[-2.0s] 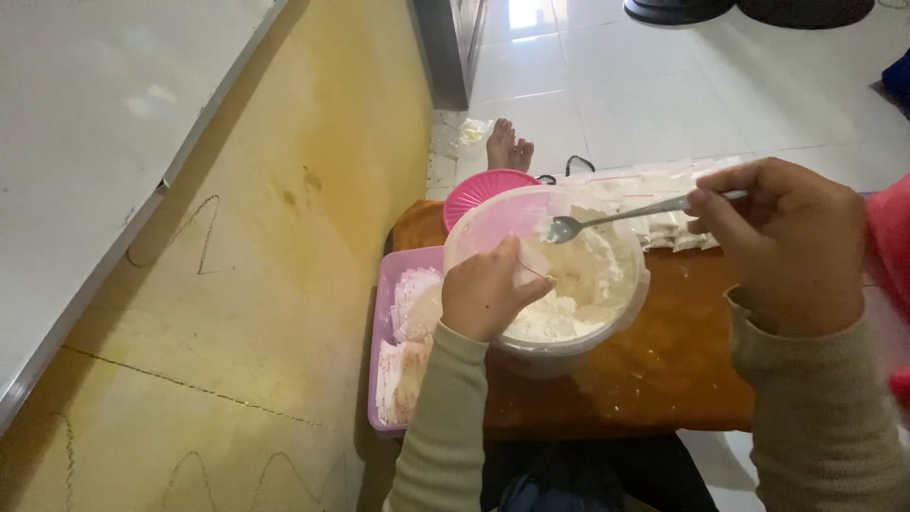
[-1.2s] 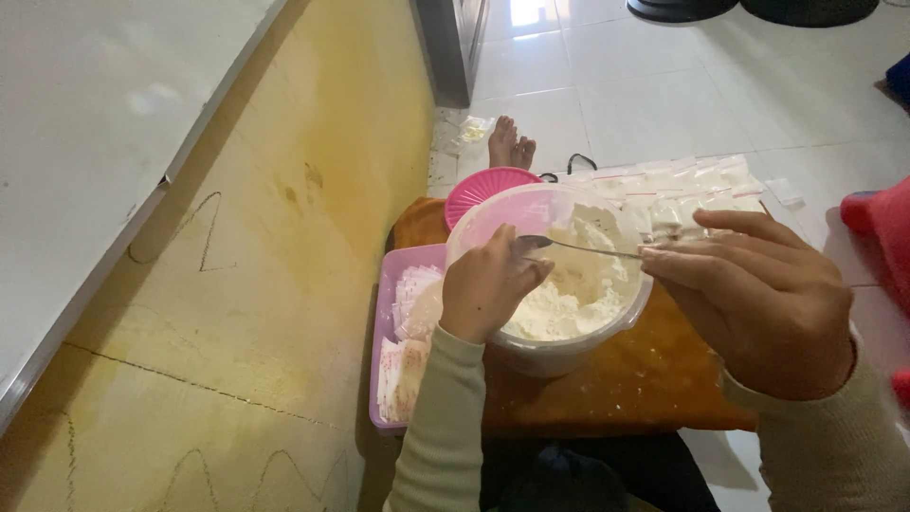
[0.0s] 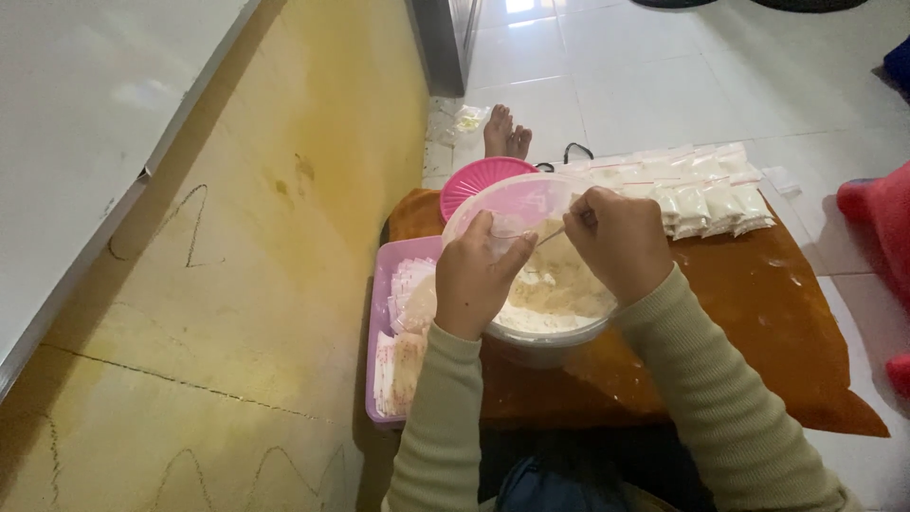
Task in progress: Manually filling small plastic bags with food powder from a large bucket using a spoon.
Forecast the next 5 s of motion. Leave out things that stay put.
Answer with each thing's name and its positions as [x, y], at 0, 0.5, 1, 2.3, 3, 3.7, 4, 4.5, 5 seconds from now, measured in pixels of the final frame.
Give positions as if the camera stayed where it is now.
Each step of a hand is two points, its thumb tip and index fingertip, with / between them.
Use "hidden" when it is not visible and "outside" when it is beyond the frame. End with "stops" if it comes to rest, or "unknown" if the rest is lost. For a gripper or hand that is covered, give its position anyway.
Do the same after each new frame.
long metal spoon: [556, 233] [556, 232] [556, 229] [585, 201] [598, 231] [600, 216] [555, 224] [557, 232] [555, 232]
small clear zip bag: [508, 235] [508, 235] [509, 235] [520, 246] [520, 259] [500, 231] stops
left hand: [532, 235]/[502, 246] [537, 236]/[504, 242] [537, 237]/[504, 242] [543, 258]/[507, 234] [542, 265]/[509, 259] [524, 231]/[501, 224] [528, 230]/[496, 217] [526, 234]/[500, 207] [527, 235]/[501, 212]
right hand: [578, 217]/[581, 213] [580, 217]/[580, 214] [577, 220]/[578, 214] [640, 188]/[646, 177] [663, 226]/[674, 205] [644, 207]/[649, 191] [580, 207]/[578, 202] [584, 214]/[585, 206] [580, 217]/[581, 207]

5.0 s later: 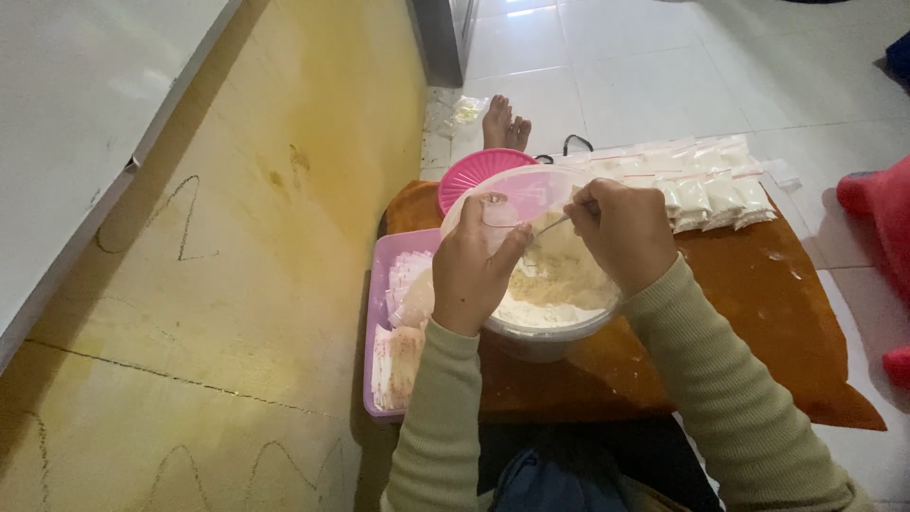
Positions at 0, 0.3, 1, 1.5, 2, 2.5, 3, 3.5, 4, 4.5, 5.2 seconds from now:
long metal spoon: [556, 223] [554, 221] [564, 208] [638, 200] [608, 220] [581, 234] [614, 194] [545, 231] [531, 253] [543, 220] [606, 173]
small clear zip bag: [499, 222] [499, 222] [503, 224] [523, 238] [522, 245] [510, 236] [492, 222] [492, 214] [494, 216] [478, 210] [509, 222]
left hand: [527, 226]/[502, 202] [530, 223]/[502, 205] [532, 228]/[504, 207] [530, 254]/[511, 213] [534, 261]/[515, 208] [528, 247]/[499, 185] [498, 233]/[467, 175] [527, 215]/[459, 165] [528, 218]/[491, 195] [509, 206]/[483, 191] [528, 229]/[500, 224]
right hand: [581, 209]/[582, 198] [580, 210]/[580, 199] [594, 199]/[604, 189] [723, 181]/[742, 171] [681, 211]/[694, 191] [626, 246]/[634, 253] [663, 188]/[669, 175] [567, 210]/[568, 211] [548, 243]/[550, 238] [573, 207]/[573, 204] [698, 143]/[702, 132]

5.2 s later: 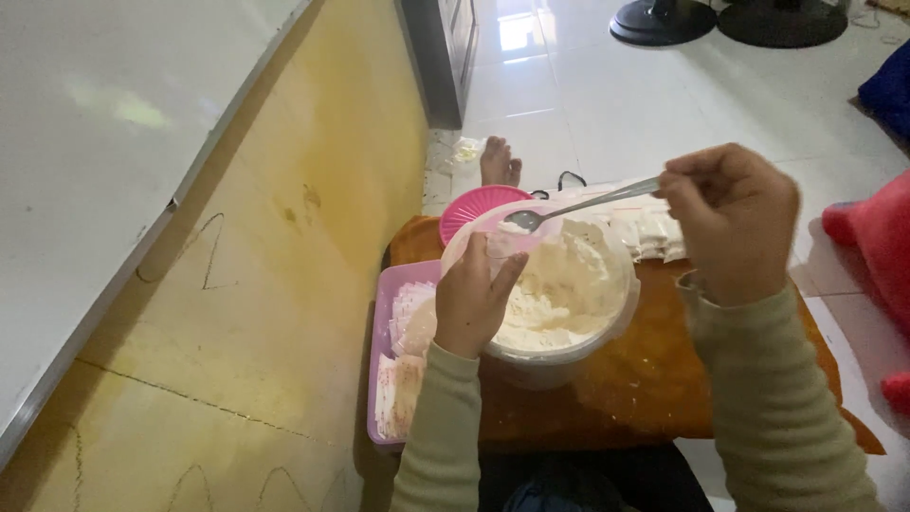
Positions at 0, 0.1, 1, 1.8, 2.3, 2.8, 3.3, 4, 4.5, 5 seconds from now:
long metal spoon: [590, 203] [594, 199] [549, 252] [536, 254] [532, 259] [535, 248] [535, 249] [536, 247] [567, 226] [611, 213]
small clear zip bag: [503, 249] [508, 252] [509, 260] [496, 252] [491, 250] [494, 251] [494, 249] [491, 248] [505, 254] [521, 260]
left hand: [521, 255]/[495, 251] [527, 260]/[494, 257] [532, 265]/[504, 260] [526, 251]/[497, 250] [527, 250]/[500, 249] [530, 257]/[493, 257] [525, 251]/[497, 255] [520, 248]/[501, 253] [536, 261]/[502, 261] [542, 271]/[505, 270]
right hand: [671, 176]/[673, 166] [685, 168]/[688, 160] [576, 259]/[578, 249] [550, 239]/[548, 233] [550, 239]/[547, 231] [554, 236]/[549, 236] [550, 245]/[546, 238] [551, 237]/[554, 235] [611, 202]/[612, 192] [666, 182]/[675, 172]

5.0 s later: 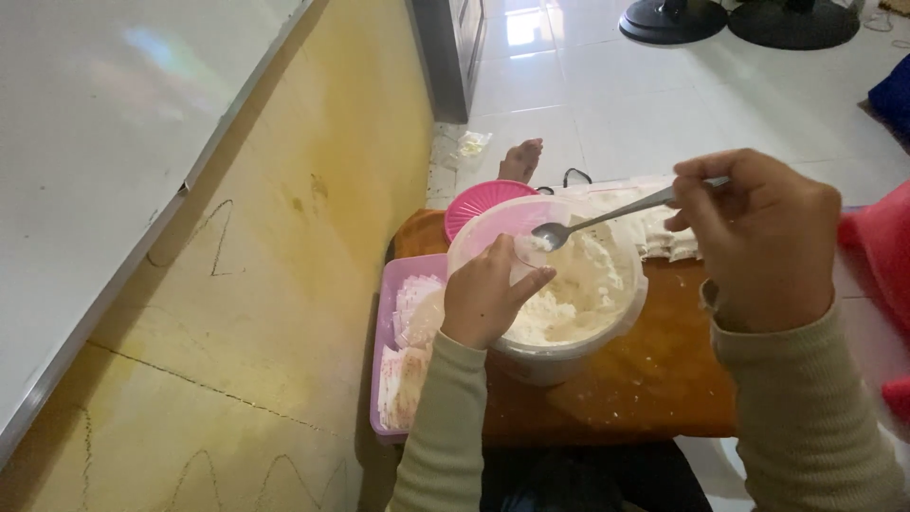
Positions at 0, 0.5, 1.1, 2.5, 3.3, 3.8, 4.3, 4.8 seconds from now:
long metal spoon: [623, 212] [591, 227] [545, 249] [545, 248] [544, 241] [585, 219] [638, 222] [629, 225]
small clear zip bag: [529, 257] [519, 251] [506, 253] [502, 245] [504, 246] [513, 250] [534, 271] [533, 271]
left hand: [550, 269]/[512, 267] [541, 258]/[507, 269] [534, 253]/[504, 257] [533, 247]/[501, 255] [540, 253]/[502, 258] [533, 256]/[509, 262] [550, 286]/[515, 273] [548, 286]/[518, 276]
right hand: [680, 182]/[690, 172] [642, 229]/[651, 244] [560, 231]/[559, 232] [563, 234]/[562, 235] [563, 228]/[564, 225] [644, 197]/[642, 185] [706, 195]/[709, 187] [695, 193]/[701, 184]

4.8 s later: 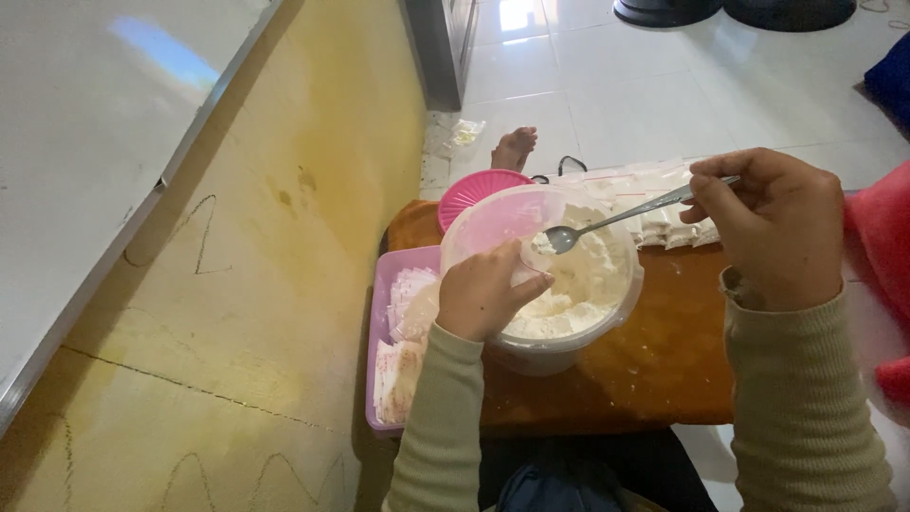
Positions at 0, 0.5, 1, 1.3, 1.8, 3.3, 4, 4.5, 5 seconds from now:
long metal spoon: [628, 213] [584, 237] [573, 234] [549, 236] [554, 242] [547, 235] [550, 227] [551, 219] [550, 216]
small clear zip bag: [530, 262] [518, 251] [510, 244] [515, 245] [519, 246] [511, 242] [509, 241] [484, 234] [476, 235]
left hand: [546, 277]/[515, 267] [540, 255]/[511, 247] [527, 241]/[506, 234] [544, 252]/[508, 249] [550, 254]/[509, 247] [542, 244]/[505, 248] [541, 244]/[505, 249] [522, 232]/[499, 226] [508, 231]/[492, 218]
right hand: [697, 180]/[704, 170] [628, 241]/[639, 241] [603, 208]/[596, 207] [562, 222]/[565, 220] [574, 223]/[574, 221] [567, 226]/[567, 221] [572, 219]/[575, 212] [594, 203]/[593, 197] [595, 200]/[595, 196]

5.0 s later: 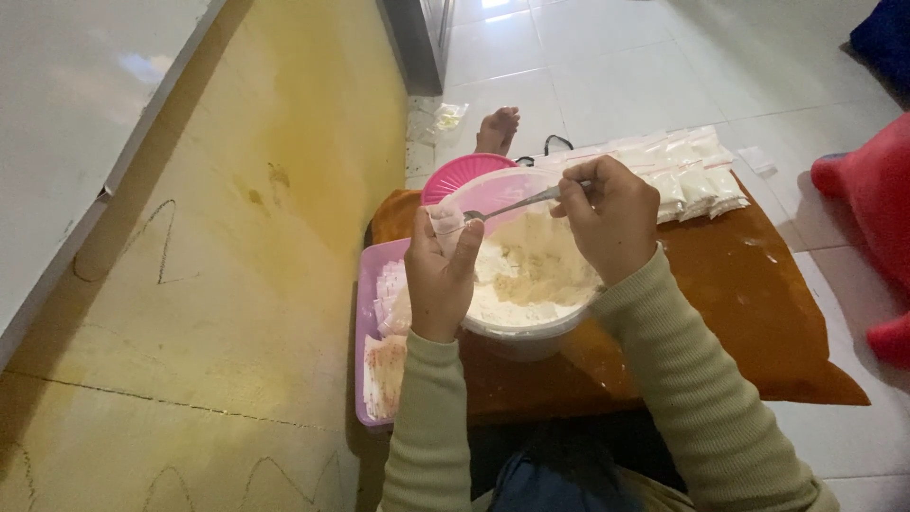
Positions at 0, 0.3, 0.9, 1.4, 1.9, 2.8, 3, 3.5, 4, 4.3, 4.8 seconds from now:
long metal spoon: [523, 202] [526, 198] [601, 169] [557, 230] [547, 234] [588, 181] [549, 216] [520, 226] stops
small clear zip bag: [446, 228] [445, 226] [494, 238] [491, 239] [486, 239] [477, 233] [468, 228] stops
left hand: [478, 222]/[463, 209] [478, 223]/[462, 212] [514, 247]/[481, 248] [514, 244]/[483, 250] [511, 239]/[483, 248] [496, 234]/[481, 244] [483, 221]/[477, 235] [507, 228]/[474, 233] [506, 230]/[473, 235] [503, 229]/[473, 238] [496, 223]/[475, 237]
right hand: [568, 183]/[569, 178] [580, 175]/[578, 169] [675, 145]/[679, 135] [608, 225]/[617, 238] [601, 239]/[607, 247] [664, 160]/[677, 160] [588, 187]/[591, 178] [534, 213]/[533, 212] [536, 211]/[538, 209] [535, 208]/[540, 205] [541, 206]/[544, 201]

